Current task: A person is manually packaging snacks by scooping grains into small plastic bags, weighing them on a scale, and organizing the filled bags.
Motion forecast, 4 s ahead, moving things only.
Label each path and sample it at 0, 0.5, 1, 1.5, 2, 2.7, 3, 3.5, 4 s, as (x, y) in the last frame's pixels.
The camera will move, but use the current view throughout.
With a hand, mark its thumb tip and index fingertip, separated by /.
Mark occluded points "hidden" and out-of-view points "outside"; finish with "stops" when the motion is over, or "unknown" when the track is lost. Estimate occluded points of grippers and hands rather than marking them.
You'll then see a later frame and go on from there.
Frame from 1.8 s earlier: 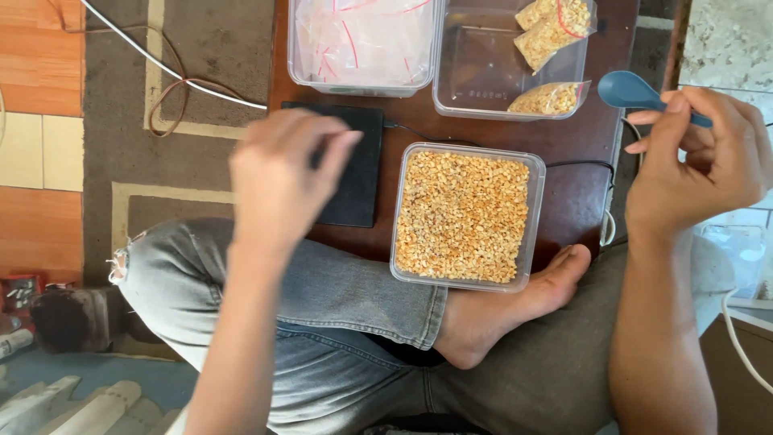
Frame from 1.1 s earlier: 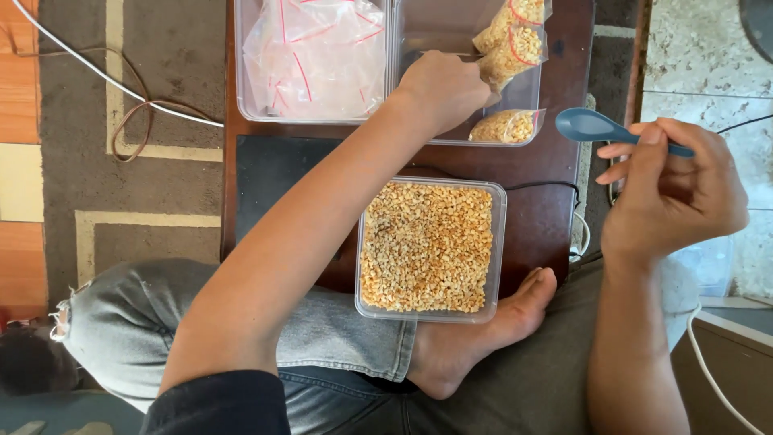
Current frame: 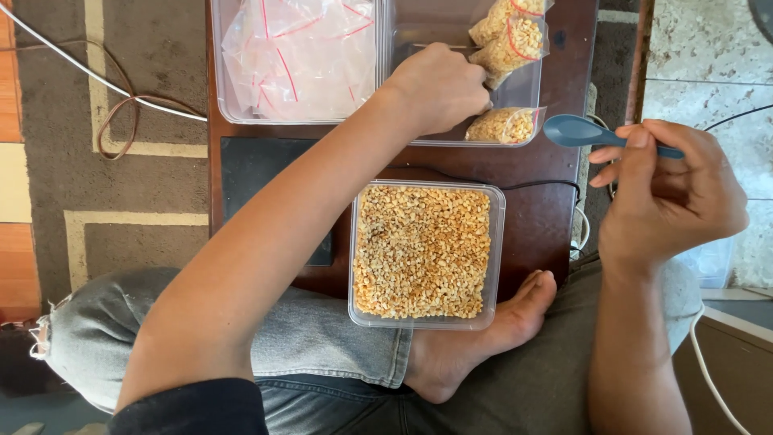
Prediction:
blue plastic spoon: (598, 135) (596, 136) (597, 137) (598, 135) (605, 135) (628, 132) (628, 134) (493, 228) (428, 260)
small zip bag of grains: (504, 126) (504, 126) (504, 126) (504, 126) (504, 126) (504, 126) (519, 125) (503, 89) (441, 229)
left hand: (455, 93)/(459, 110) (444, 105)/(476, 118) (452, 96)/(452, 110) (464, 93)/(469, 112) (497, 73)/(506, 82) (526, 138)/(512, 97) (517, 111)/(497, 101) (503, 57)/(482, 73) (415, 200)/(412, 235)
right hand: (651, 124)/(648, 127) (647, 123)/(643, 128) (646, 124)/(642, 128) (647, 122)/(646, 128) (657, 119)/(650, 127) (686, 118)/(682, 126) (684, 120)/(677, 127) (504, 209)/(506, 186) (446, 241)/(468, 167)

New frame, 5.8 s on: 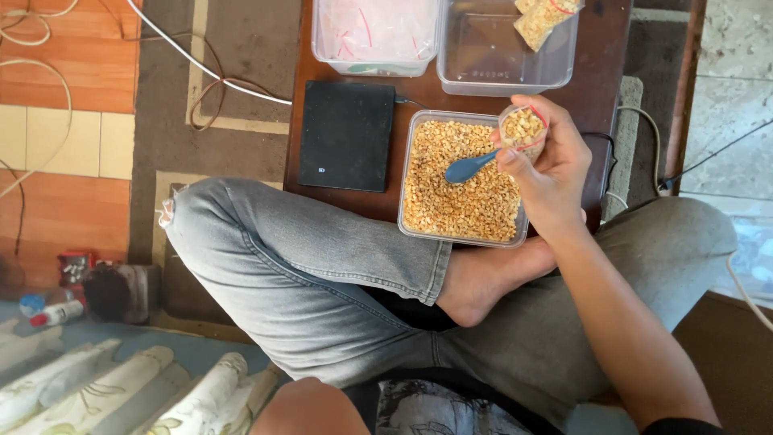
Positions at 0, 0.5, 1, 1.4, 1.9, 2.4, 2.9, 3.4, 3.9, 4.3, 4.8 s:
small zip bag of grains: (522, 130) (514, 134) (511, 136) (517, 151) (506, 147) (481, 156) (477, 163) (463, 169) (460, 169) (460, 171) (466, 169)
right hand: (500, 147)/(516, 98) (492, 154)/(511, 103) (497, 151)/(505, 110) (505, 172)/(505, 132) (498, 160)/(488, 124) (570, 160)/(536, 84) (555, 174)/(512, 104) (522, 192)/(499, 121) (518, 192)/(494, 127) (523, 200)/(484, 133) (526, 191)/(508, 133)

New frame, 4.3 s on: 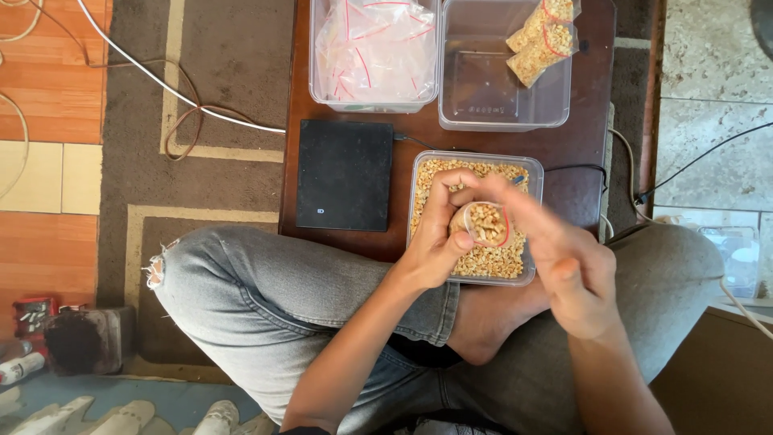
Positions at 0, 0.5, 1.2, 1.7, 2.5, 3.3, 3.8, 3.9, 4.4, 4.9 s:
blue plastic spoon: (517, 181) (517, 181) (517, 181) (517, 181) (517, 181) (517, 181) (517, 181) (517, 181) (517, 181) (471, 203)
small zip bag of grains: (481, 224) (486, 221) (486, 231) (485, 230) (486, 206) (530, 104) (531, 113) stops
left hand: (466, 240)/(479, 187) (475, 251)/(491, 190) (491, 261)/(508, 204) (486, 257)/(499, 207) (460, 227)/(479, 175) (394, 182)/(395, 140) (395, 181)/(396, 141) (395, 180)/(396, 140) (392, 178)/(393, 141) (396, 198)/(381, 167)
right hand: (561, 265)/(505, 186) (555, 247)/(527, 184) (562, 256)/(500, 196) (547, 268)/(525, 202) (503, 234)/(506, 222) (542, 103)/(544, 100) (540, 120)/(548, 119) (540, 120)/(547, 120) (540, 123)/(556, 114) (503, 208)/(497, 187)

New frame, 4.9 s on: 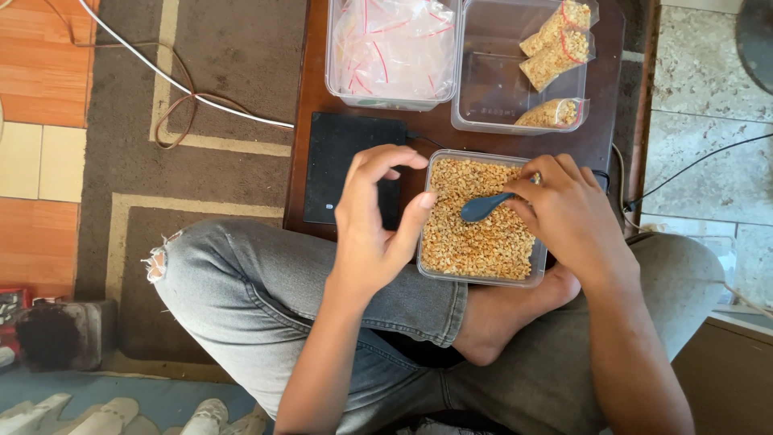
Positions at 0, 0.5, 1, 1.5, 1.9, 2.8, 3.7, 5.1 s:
blue plastic spoon: (493, 202) (494, 195) (497, 195) (520, 191) (555, 166) (631, 105) (497, 204) (642, 92)
left hand: (428, 193)/(413, 161) (308, 156)/(286, 127) (318, 162)/(304, 153) (273, 132)/(274, 144) (276, 130)/(275, 149) (279, 132)/(276, 151) stops
right hand: (514, 208)/(508, 188) (515, 190)/(519, 187) (509, 186)/(507, 186) (528, 182)/(524, 184) (566, 159)/(558, 159) (649, 107)/(643, 107) (497, 197)/(495, 197) (658, 91)/(645, 94)

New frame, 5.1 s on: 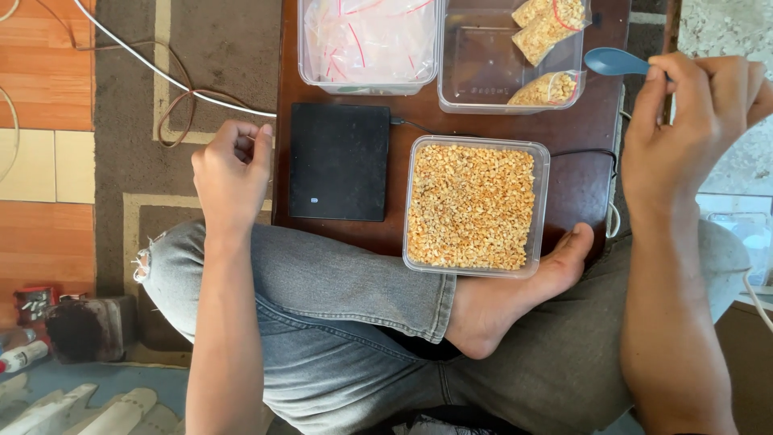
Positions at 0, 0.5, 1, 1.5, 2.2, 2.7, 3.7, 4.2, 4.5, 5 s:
blue plastic spoon: (632, 64) (489, 173) (495, 191) (612, 89) (593, 91) (475, 196) (615, 82) (539, 128) (477, 188) (494, 185)
right hand: (664, 60)/(649, 63) (504, 168)/(500, 165) (509, 177)/(499, 180) (647, 89)/(633, 86) (622, 86)/(616, 91) (488, 184)/(482, 185) (648, 84)/(638, 80) (563, 119)/(561, 124) (489, 179)/(487, 179) (510, 174)/(502, 172)

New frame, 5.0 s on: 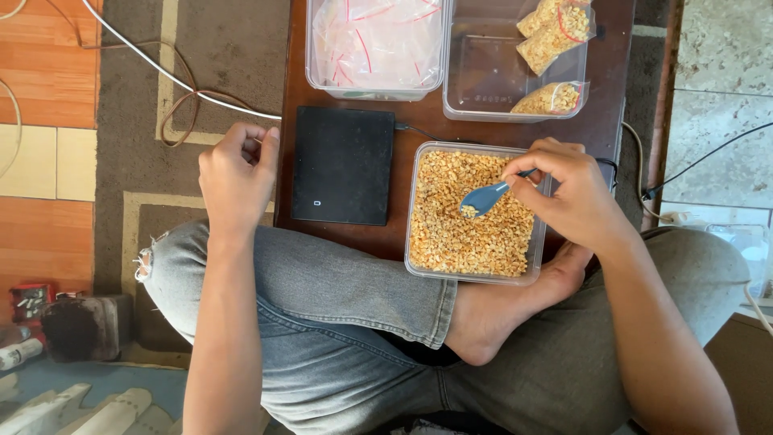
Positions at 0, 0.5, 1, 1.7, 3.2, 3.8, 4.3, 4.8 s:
blue plastic spoon: (495, 191) (618, 94) (614, 90) (485, 193) (508, 173) (586, 120) (621, 86) (526, 142)
right hand: (511, 181)/(503, 178) (653, 96)/(641, 90) (644, 88)/(638, 90) (497, 183)/(492, 185) (526, 162)/(523, 163) (614, 116)/(603, 111) (647, 86)/(639, 86) (545, 135)/(541, 138)

